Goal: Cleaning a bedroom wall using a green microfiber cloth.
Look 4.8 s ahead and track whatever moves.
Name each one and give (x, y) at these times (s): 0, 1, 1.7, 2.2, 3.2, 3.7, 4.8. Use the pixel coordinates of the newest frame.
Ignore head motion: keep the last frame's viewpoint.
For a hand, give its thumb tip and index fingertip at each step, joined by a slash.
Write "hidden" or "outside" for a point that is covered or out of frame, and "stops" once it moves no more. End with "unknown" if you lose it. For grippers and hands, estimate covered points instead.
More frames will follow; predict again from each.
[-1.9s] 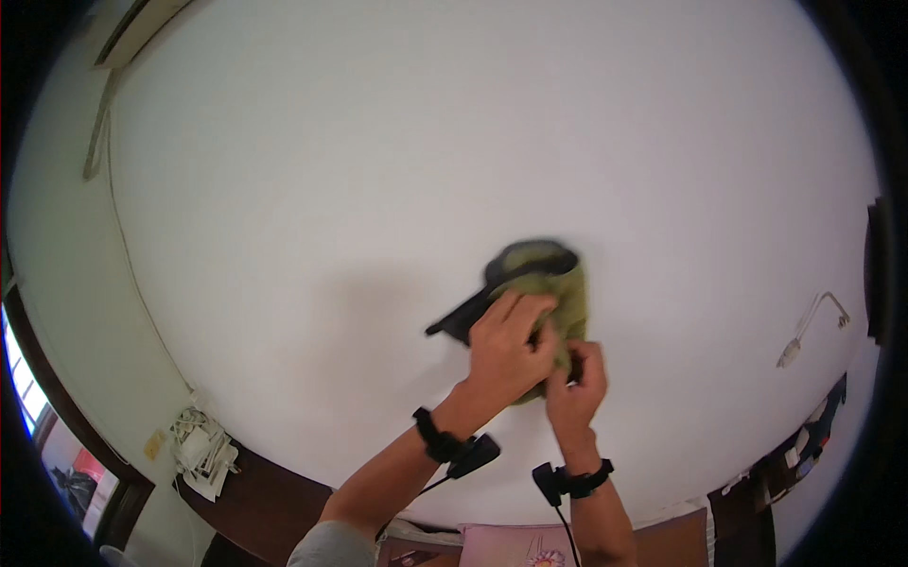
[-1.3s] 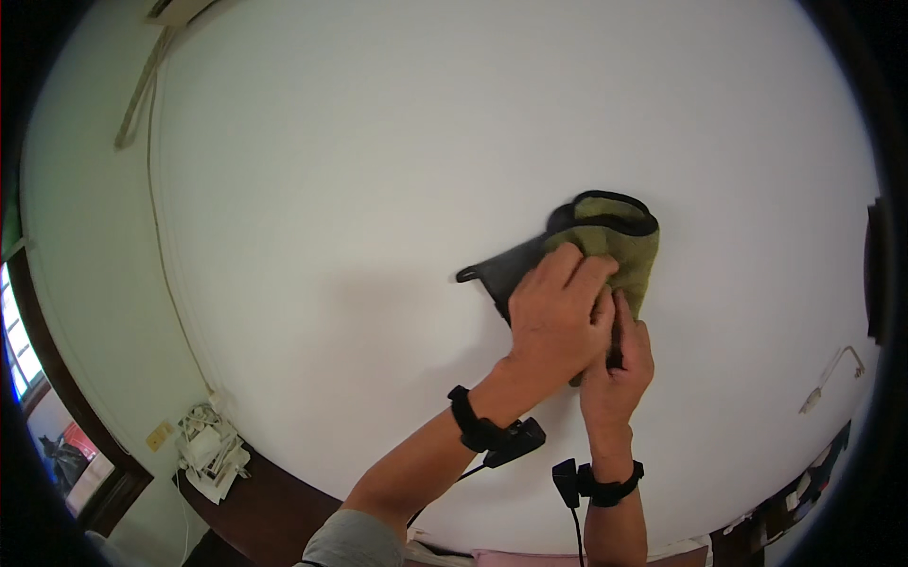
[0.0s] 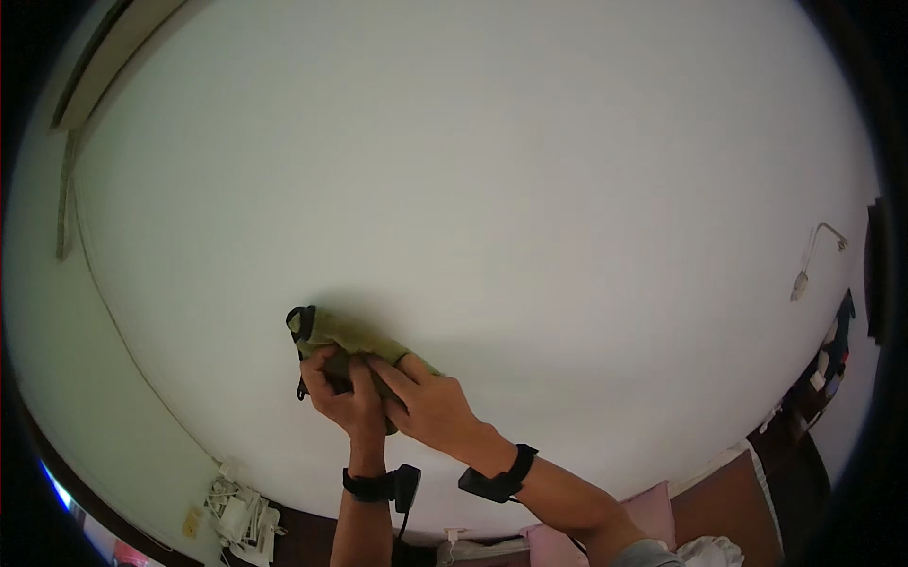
green microfiber cloth with black trim: (345, 349) (605, 344) (395, 390) (332, 421) (536, 433) (593, 434) (382, 473)
left hand: (352, 359)/(336, 350) (618, 372)/(629, 356) (404, 420)/(390, 398) (342, 444)/(321, 422) (539, 464)/(534, 437) (606, 461)/(598, 438) (384, 480)/(376, 475)
right hand: (388, 397)/(373, 358) (600, 389)/(634, 350) (417, 445)/(425, 390) (356, 474)/(346, 423) (526, 469)/(552, 430) (594, 462)/(609, 431) (395, 507)/(395, 480)

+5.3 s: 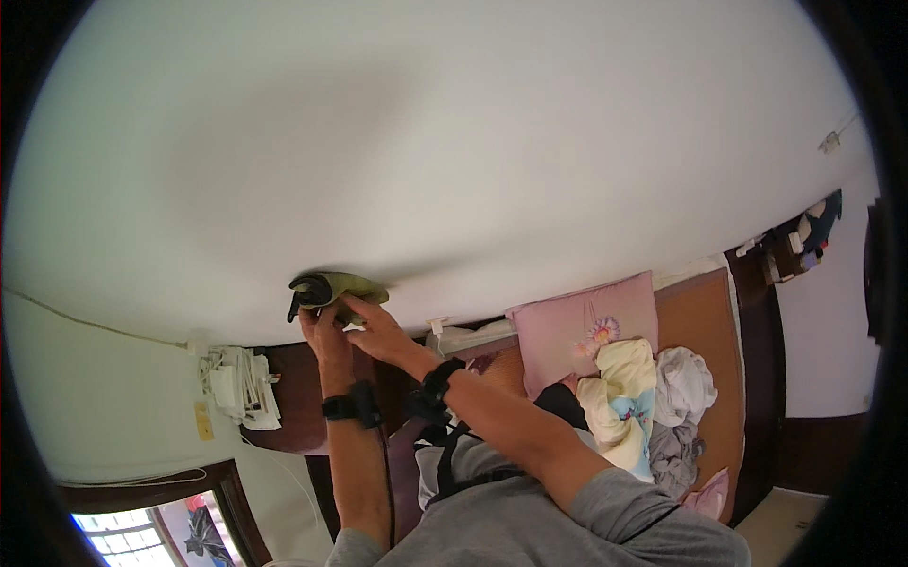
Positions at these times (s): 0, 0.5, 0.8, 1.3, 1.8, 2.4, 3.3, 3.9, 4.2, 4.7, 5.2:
green microfiber cloth with black trim: (333, 293) (450, 270) (512, 260) (578, 232) (555, 266) (595, 249) (596, 251) (588, 253) (589, 242) (564, 250) (592, 239)
left hand: (332, 305)/(317, 292) (451, 286)/(439, 269) (513, 279)/(507, 263) (567, 251)/(556, 233) (550, 276)/(541, 266) (592, 273)/(582, 248) (597, 278)/(594, 245) (585, 278)/(585, 250) (581, 272)/(580, 242) (558, 274)/(561, 256) (579, 266)/(583, 239)
right hand: (347, 333)/(337, 292) (457, 297)/(453, 271) (520, 283)/(517, 259) (583, 273)/(595, 234) (552, 286)/(563, 268) (580, 264)/(594, 250) (587, 259)/(591, 246) (572, 266)/(583, 252) (571, 262)/(580, 245) (555, 273)/(572, 258) (576, 260)/(589, 245)

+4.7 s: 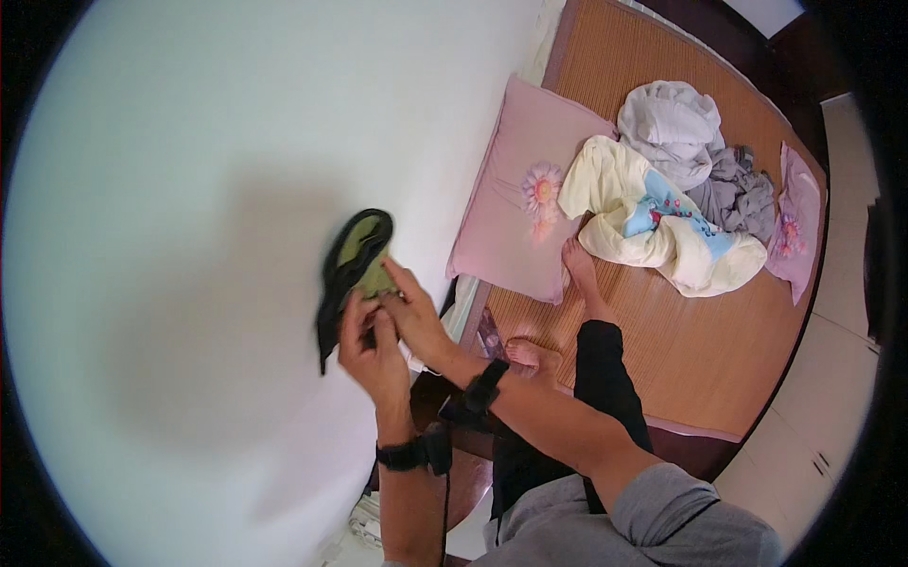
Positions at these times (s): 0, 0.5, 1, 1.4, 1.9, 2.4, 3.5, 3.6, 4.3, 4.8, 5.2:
green microfiber cloth with black trim: (357, 272) (350, 238) (375, 233) (149, 261) (258, 229) (212, 258) hidden hidden hidden hidden hidden
left hand: (380, 312)/(358, 289) (370, 302)/(334, 269) (392, 278)/(368, 246) (226, 348)/(159, 311) (291, 314)/(244, 268) (243, 353)/(196, 311) unknown
right hand: (386, 295)/(382, 253) (369, 282)/(365, 236) (386, 263)/(387, 223) (243, 298)/(199, 221) (294, 275)/(284, 203) (247, 298)/(239, 227) unknown

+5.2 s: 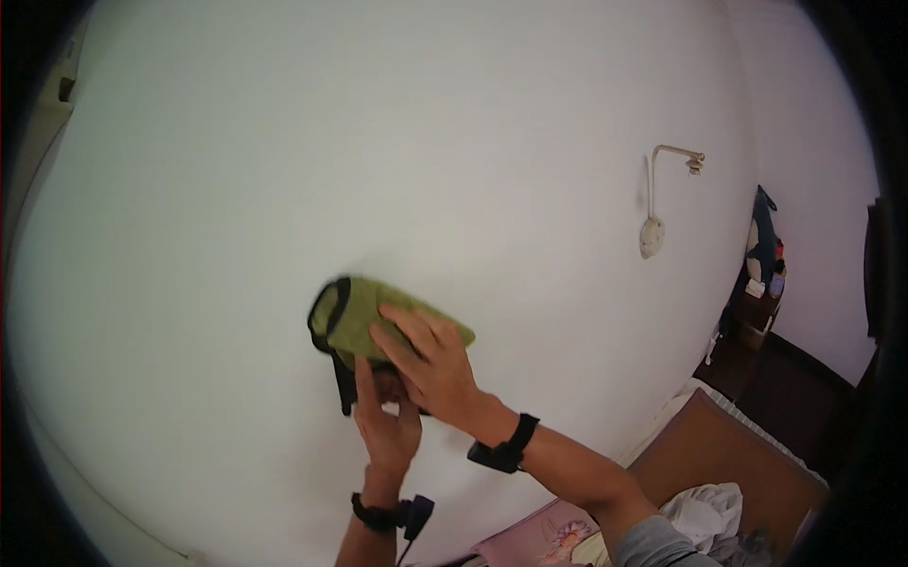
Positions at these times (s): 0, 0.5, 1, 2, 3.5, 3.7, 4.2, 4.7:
green microfiber cloth with black trim: (372, 326) (436, 349) (439, 290) (478, 283) (493, 371) (515, 310) (461, 345) (424, 383)
left hand: (403, 386)/(359, 346) (458, 404)/(427, 365) (454, 353)/(430, 309) (492, 339)/(469, 297) (498, 406)/(486, 381) (517, 357)/(505, 325) (456, 378)/(446, 354) (425, 416)/(410, 394)
right hand: (399, 362)/(378, 330) (455, 377)/(444, 347) (459, 326)/(455, 286) (492, 318)/(496, 277) (498, 403)/(511, 372) (514, 352)/(536, 319) (470, 379)/(481, 348) (432, 412)/(446, 386)

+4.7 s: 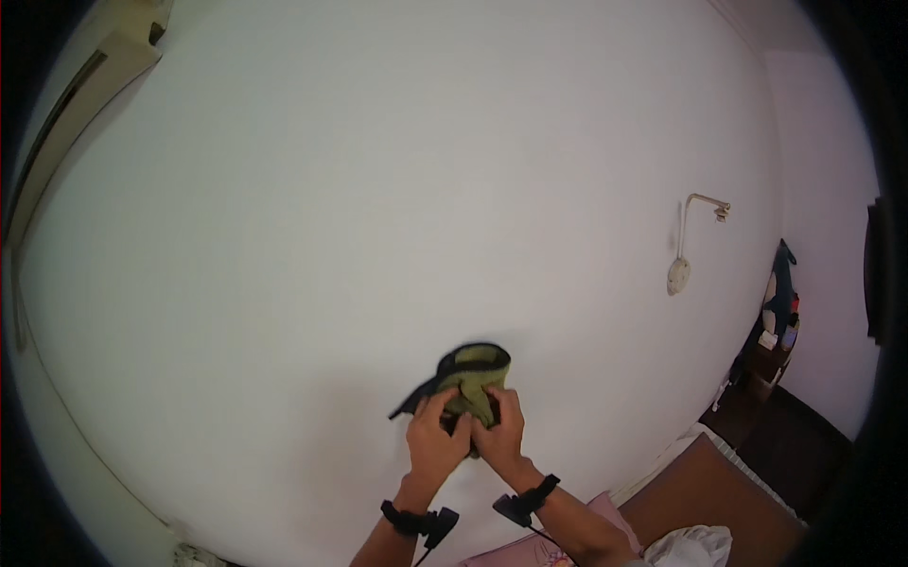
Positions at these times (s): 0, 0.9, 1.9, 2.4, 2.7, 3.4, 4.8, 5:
green microfiber cloth with black trim: (467, 383) (322, 279) (403, 411) (452, 363) (482, 434) (489, 440) (479, 458) (483, 408)
left hand: (465, 413)/(453, 391) (349, 348)/(313, 307) (427, 451)/(401, 421) (463, 417)/(446, 384) (489, 465)/(473, 444) (479, 463)/(474, 446) (478, 482)/(468, 466) (485, 452)/(473, 426)
right hand: (469, 411)/(486, 388) (343, 329)/(346, 283) (417, 436)/(425, 407) (459, 400)/(477, 371) (486, 450)/(502, 434) (494, 450)/(511, 437) (482, 472)/(495, 460) (493, 435)/(505, 418)

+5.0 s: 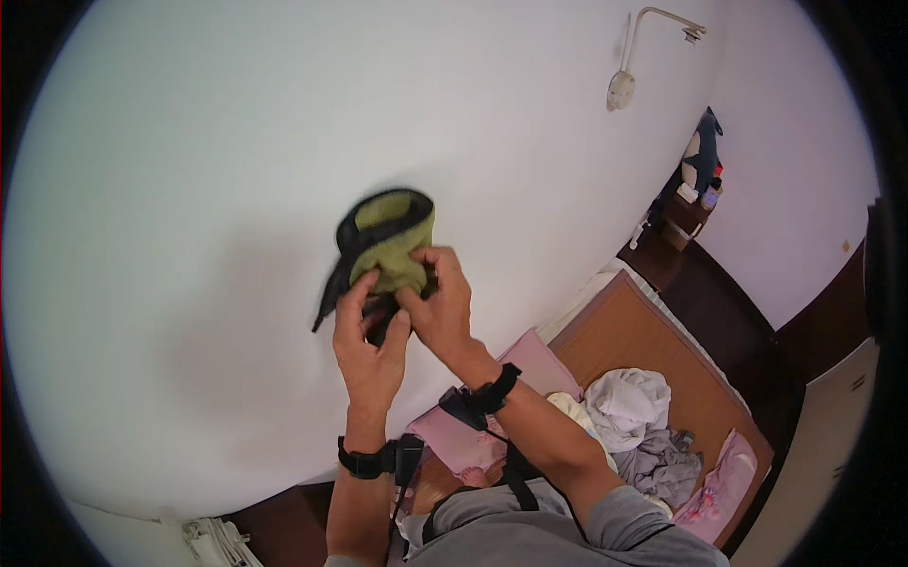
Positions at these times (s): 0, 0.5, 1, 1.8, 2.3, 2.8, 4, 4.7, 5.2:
green microfiber cloth with black trim: (383, 252) (423, 281) (465, 257) (483, 149) (488, 157) (523, 124) (535, 48) (406, 131) outside
left hand: (401, 317)/(375, 281) (436, 320)/(420, 294) (470, 286)/(450, 269) (500, 198)/(473, 171) (509, 195)/(482, 165) (536, 161)/(516, 135) (577, 117)/(548, 63) (454, 184)/(392, 162) (444, 101)/(381, 56)
right hand: (406, 288)/(417, 261) (436, 302)/(447, 283) (469, 281)/(483, 254) (498, 183)/(514, 147) (497, 190)/(512, 152) (528, 157)/(545, 122) (543, 94)/(554, 56) (424, 173)/(414, 116) (437, 48)/outside

